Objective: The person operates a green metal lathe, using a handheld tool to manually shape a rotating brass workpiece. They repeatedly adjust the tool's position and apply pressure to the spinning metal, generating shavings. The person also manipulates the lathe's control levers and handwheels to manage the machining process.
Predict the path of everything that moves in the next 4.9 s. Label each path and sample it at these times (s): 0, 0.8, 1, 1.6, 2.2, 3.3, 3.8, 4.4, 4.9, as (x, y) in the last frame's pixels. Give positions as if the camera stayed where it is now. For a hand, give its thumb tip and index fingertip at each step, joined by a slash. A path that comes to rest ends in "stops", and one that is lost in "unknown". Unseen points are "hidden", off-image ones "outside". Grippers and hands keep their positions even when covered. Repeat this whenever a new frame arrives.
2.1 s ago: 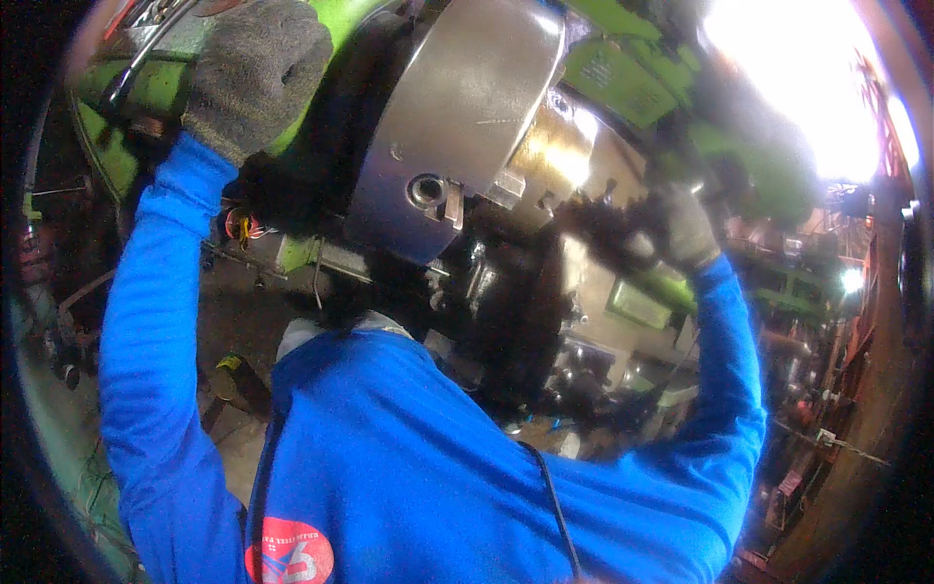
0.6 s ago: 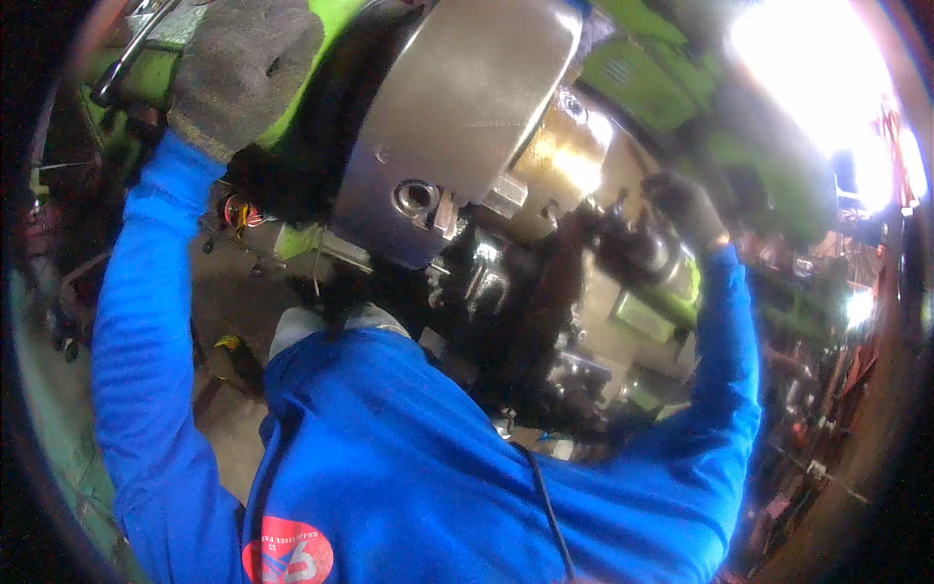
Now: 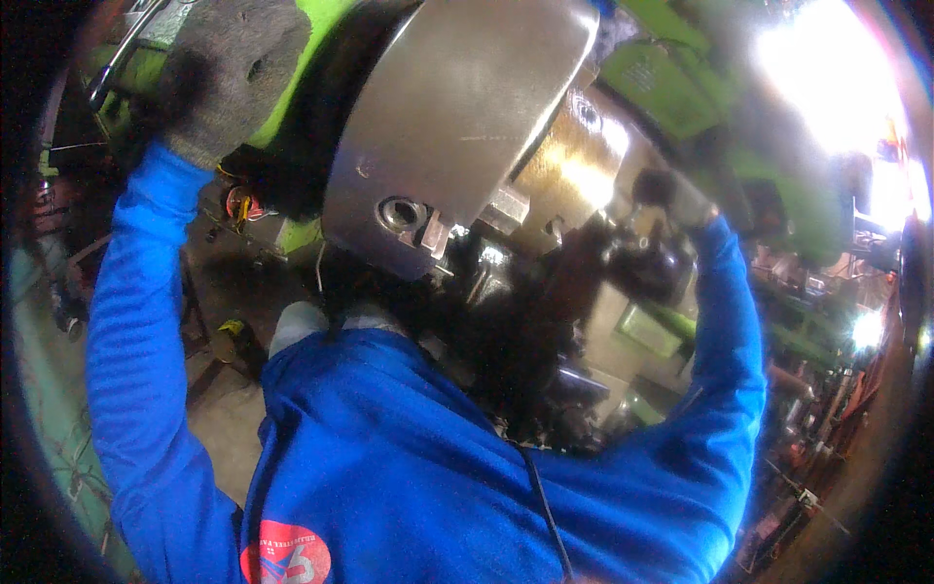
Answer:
small silver wrench: hidden hidden hidden hidden hidden (508, 348) hidden hidden (599, 265)
left hand: (298, 32)/(291, 30) (294, 34)/(273, 43) (297, 32)/(275, 42) (301, 27)/(282, 32) (311, 29)/(307, 13) (468, 339)/(507, 321) outside outside outside
right hand: (652, 200)/(639, 186) (643, 199)/(638, 199) (642, 189)/(641, 193) (696, 170)/(696, 169) (796, 399)/(792, 368) (403, 343)/(425, 325) (545, 247)/(547, 245) (567, 202)/(575, 205) (579, 197)/(585, 202)

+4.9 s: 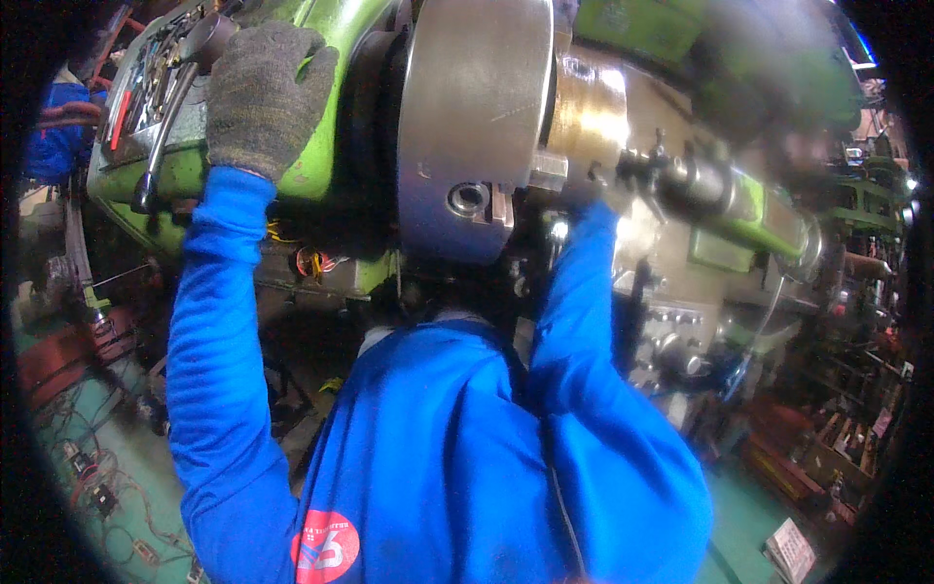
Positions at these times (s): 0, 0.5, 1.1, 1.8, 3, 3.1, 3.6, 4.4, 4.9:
right hand: (609, 148)/(616, 152) (612, 150)/(619, 154) (611, 152)/(624, 158) (616, 148)/(642, 159) (576, 189)/(599, 193) (575, 188)/(600, 191) (590, 168)/(621, 175) (600, 174)/(620, 182) (595, 207)/(593, 197)

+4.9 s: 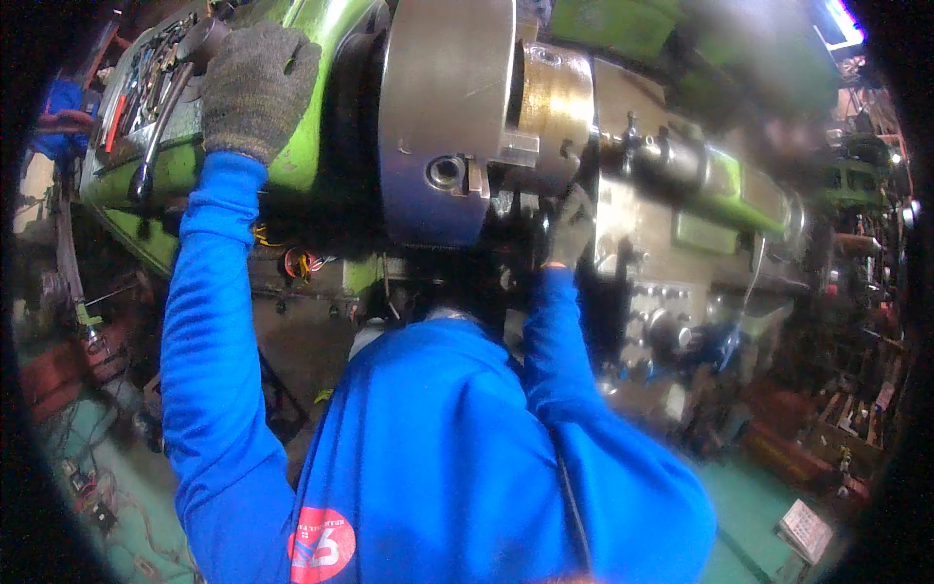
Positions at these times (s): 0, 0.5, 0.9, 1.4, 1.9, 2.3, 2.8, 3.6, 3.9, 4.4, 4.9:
small silver wrench: hidden hidden (641, 219) hidden hidden hidden hidden hidden (625, 178) (623, 178) (675, 262)
left hand: (308, 49)/(291, 49) (314, 45)/(297, 49) (313, 43)/(296, 50) (309, 44)/(294, 52) (306, 44)/(291, 52) (310, 38)/(312, 35) (300, 31)/outside (294, 57)/(283, 38) (293, 58)/(282, 37) (289, 53)/(278, 34) (281, 38)/(276, 21)
right hand: (574, 195)/(572, 187) (571, 216)/(569, 211) (649, 218)/(635, 193) (652, 228)/(653, 209) (723, 246)/(727, 223) (787, 328)/(807, 283) (874, 233)/(878, 195) (658, 204)/(649, 185) (647, 211)/(627, 197) (640, 211)/(629, 202) (731, 203)/(729, 184)

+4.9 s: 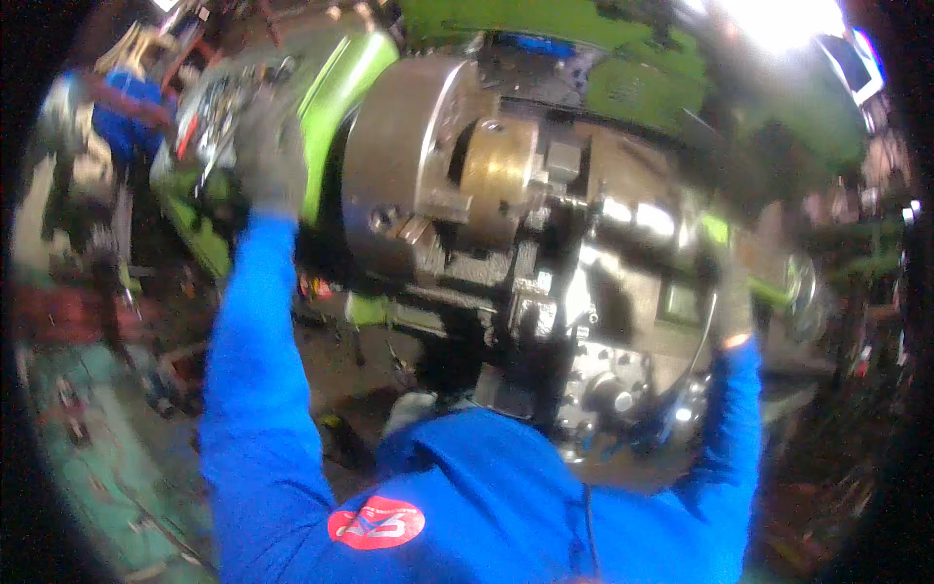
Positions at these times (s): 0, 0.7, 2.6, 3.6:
small silver wrench: (648, 329) (696, 423) hidden hidden
left hand: (290, 117)/(288, 104) (583, 230)/(577, 229) (595, 222)/(607, 237) (584, 252)/(589, 251)
right hand: (705, 263)/(704, 242) (719, 408)/(716, 393) (669, 319)/(656, 304) (661, 227)/(649, 209)

